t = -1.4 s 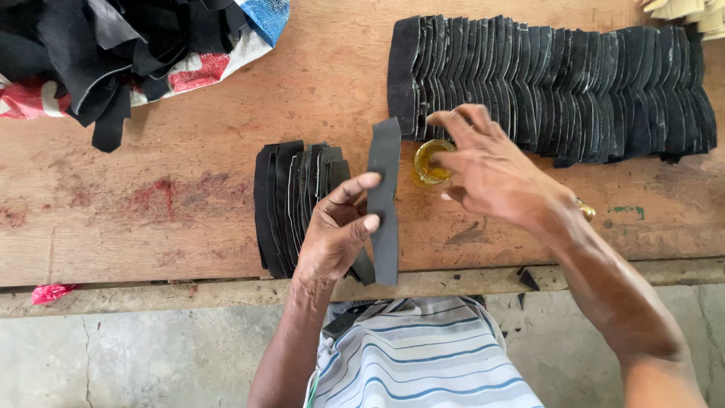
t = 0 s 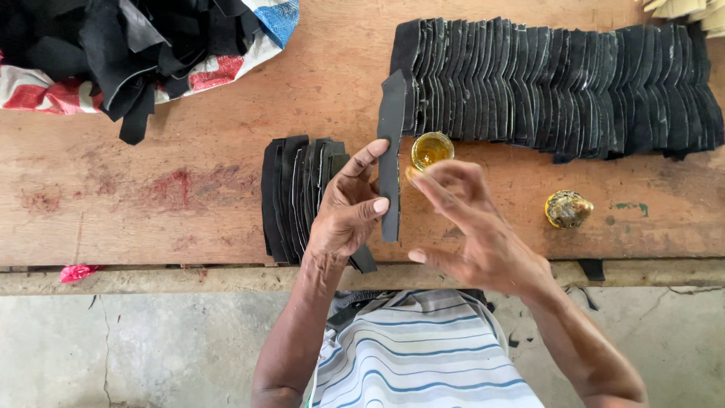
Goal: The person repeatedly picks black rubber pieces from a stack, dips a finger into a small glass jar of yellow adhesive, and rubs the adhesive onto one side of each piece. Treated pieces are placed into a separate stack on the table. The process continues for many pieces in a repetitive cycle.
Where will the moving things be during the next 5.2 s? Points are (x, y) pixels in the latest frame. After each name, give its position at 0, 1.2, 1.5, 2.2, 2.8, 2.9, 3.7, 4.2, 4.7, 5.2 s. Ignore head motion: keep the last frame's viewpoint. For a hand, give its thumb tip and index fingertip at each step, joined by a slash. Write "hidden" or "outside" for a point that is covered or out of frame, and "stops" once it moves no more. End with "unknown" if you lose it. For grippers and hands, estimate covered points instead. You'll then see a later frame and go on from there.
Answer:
black rubber strip: (391, 155) (391, 150) (390, 155) (361, 73) (396, 77) stops
black rubber strip: (358, 249) (358, 249) (358, 249) (358, 249) (358, 249) (358, 249) (358, 249) (349, 212) (358, 189) (367, 229)
left hand: (386, 203)/(384, 145) (385, 189)/(391, 132) (381, 199)/(389, 142) (353, 72)/(357, 69) (388, 84)/(386, 67) (389, 84)/(381, 70) (331, 190)/(351, 155) (338, 189)/(355, 160) (334, 167)/(340, 157) (365, 207)/(370, 160)
right hand: (414, 261)/(409, 191) (416, 190)/(403, 149) (415, 182)/(409, 142) (464, 183)/(530, 98) (469, 190)/(515, 107) (465, 190)/(511, 105) (447, 199)/(437, 152) (448, 187)/(437, 160) (461, 194)/(459, 151) (416, 246)/(422, 155)

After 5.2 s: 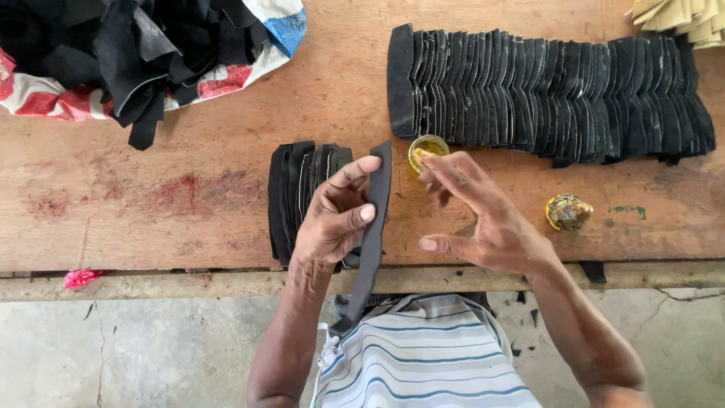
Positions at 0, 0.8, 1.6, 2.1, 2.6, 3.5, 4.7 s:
black rubber strip: (373, 232) (380, 224) (380, 207) (381, 213) (378, 225) (381, 220) (376, 185)
left hand: (369, 211)/(374, 166) (377, 208)/(381, 151) (380, 192)/(382, 141) (380, 202)/(386, 152) (380, 212)/(390, 165) (383, 204)/(393, 150) (374, 213)/(371, 181)
right hand: (420, 249)/(426, 159) (404, 252)/(397, 171) (421, 203)/(401, 175) (417, 204)/(400, 181) (414, 208)/(409, 163) (407, 226)/(399, 183) (461, 204)/(446, 163)

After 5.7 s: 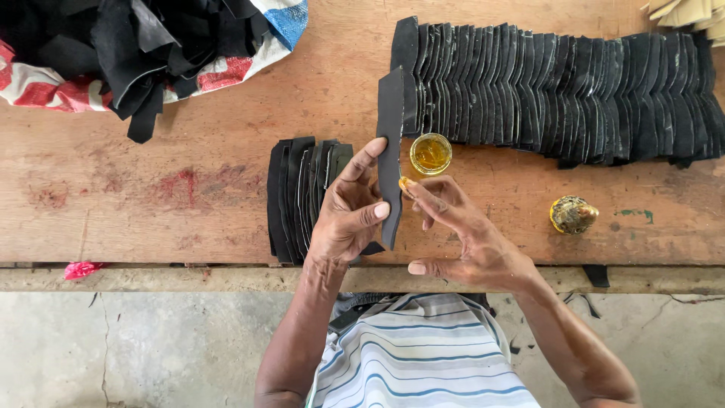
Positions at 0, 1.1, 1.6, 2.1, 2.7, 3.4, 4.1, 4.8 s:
black rubber strip: (390, 159) (386, 137) (393, 145) (405, 163) (392, 150) (348, 58) (398, 78) (398, 76)
left hand: (387, 209)/(381, 144) (395, 195)/(369, 124) (391, 202)/(380, 132) (392, 219)/(393, 146) (387, 203)/(381, 135) (344, 105)/(337, 106) (393, 84)/(390, 69) (342, 198)/(346, 164)
right hand: (412, 278)/(407, 185) (425, 226)/(414, 191) (429, 207)/(422, 178) (419, 217)/(409, 179) (411, 245)/(400, 211) (445, 239)/(447, 208) (461, 235)/(464, 199) (452, 200)/(440, 157)

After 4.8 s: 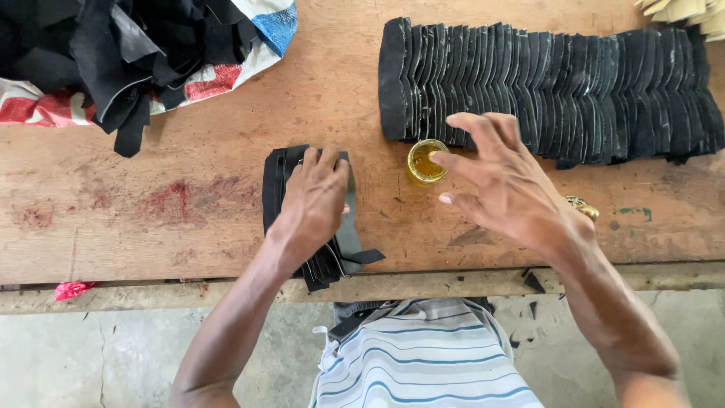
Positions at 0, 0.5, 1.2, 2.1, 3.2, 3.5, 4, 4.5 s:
black rubber strip: (349, 215) (352, 208) (359, 223) (382, 235) (380, 208) (380, 218) (381, 237) (383, 226)
left hand: (338, 203)/(341, 168) (343, 179)/(333, 159) (359, 200)/(355, 152) (381, 213)/(381, 158) (382, 193)/(377, 139) (384, 205)/(384, 148) (386, 218)/(389, 161) (384, 204)/(384, 148)
right hand: (449, 202)/(437, 159) (452, 194)/(437, 161) (546, 198)/(620, 129) (410, 258)/(404, 177) (420, 225)/(395, 214) (428, 216)/(396, 212) (412, 229)/(398, 209) (405, 229)/(399, 178)

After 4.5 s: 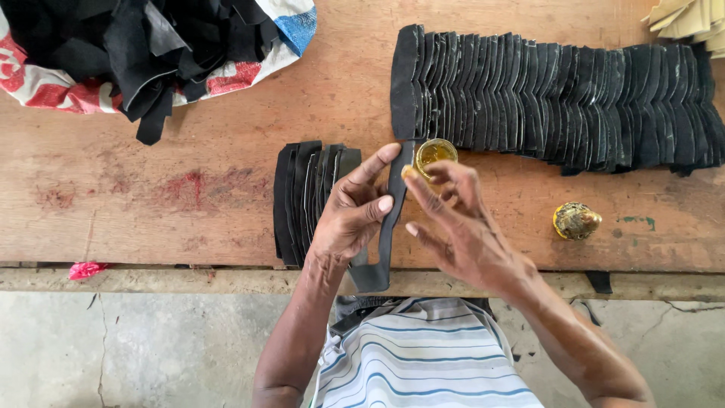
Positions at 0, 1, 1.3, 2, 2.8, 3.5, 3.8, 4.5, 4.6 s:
black rubber strip: (390, 221) (383, 200) (379, 195) (393, 181) (399, 175) (389, 152) (384, 146) (390, 151) (391, 152)
left hand: (391, 203)/(393, 149) (372, 213)/(371, 180) (373, 205)/(373, 182) (386, 225)/(389, 167) (391, 217)/(394, 155) (393, 205)/(381, 133) (390, 194)/(375, 125) (391, 194)/(382, 130) (391, 196)/(383, 132)
right hand: (410, 229)/(407, 178) (448, 206)/(438, 165) (466, 198)/(453, 167) (437, 288)/(431, 199) (422, 272)/(422, 201) (420, 253)/(410, 221) (418, 235)/(402, 209) (421, 222)/(399, 194) (429, 219)/(403, 193)

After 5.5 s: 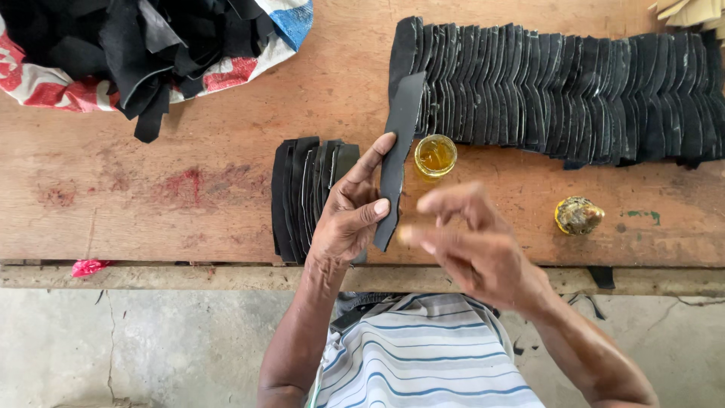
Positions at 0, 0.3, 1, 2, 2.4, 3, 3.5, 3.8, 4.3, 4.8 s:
black rubber strip: (394, 162) (391, 153) (358, 118) (391, 87) (400, 86) (397, 87) (394, 87) (394, 88) (395, 83) (396, 79)
left hand: (392, 205)/(391, 138) (390, 194)/(385, 130) (358, 154)/(353, 127) (394, 97)/(387, 35) (402, 96)/(398, 32) (389, 90)/(394, 34) (392, 92)/(398, 56) (390, 107)/(395, 47) (400, 117)/(397, 37) (349, 197)/(352, 143)
right hand: (422, 240)/(401, 225) (409, 245)/(400, 208) (436, 257)/(430, 232) (478, 230)/(492, 185) (476, 228)/(489, 184) (475, 227)/(486, 189) (474, 226)/(482, 192) (474, 224)/(481, 191) (456, 217)/(459, 175) (452, 205)/(440, 157)

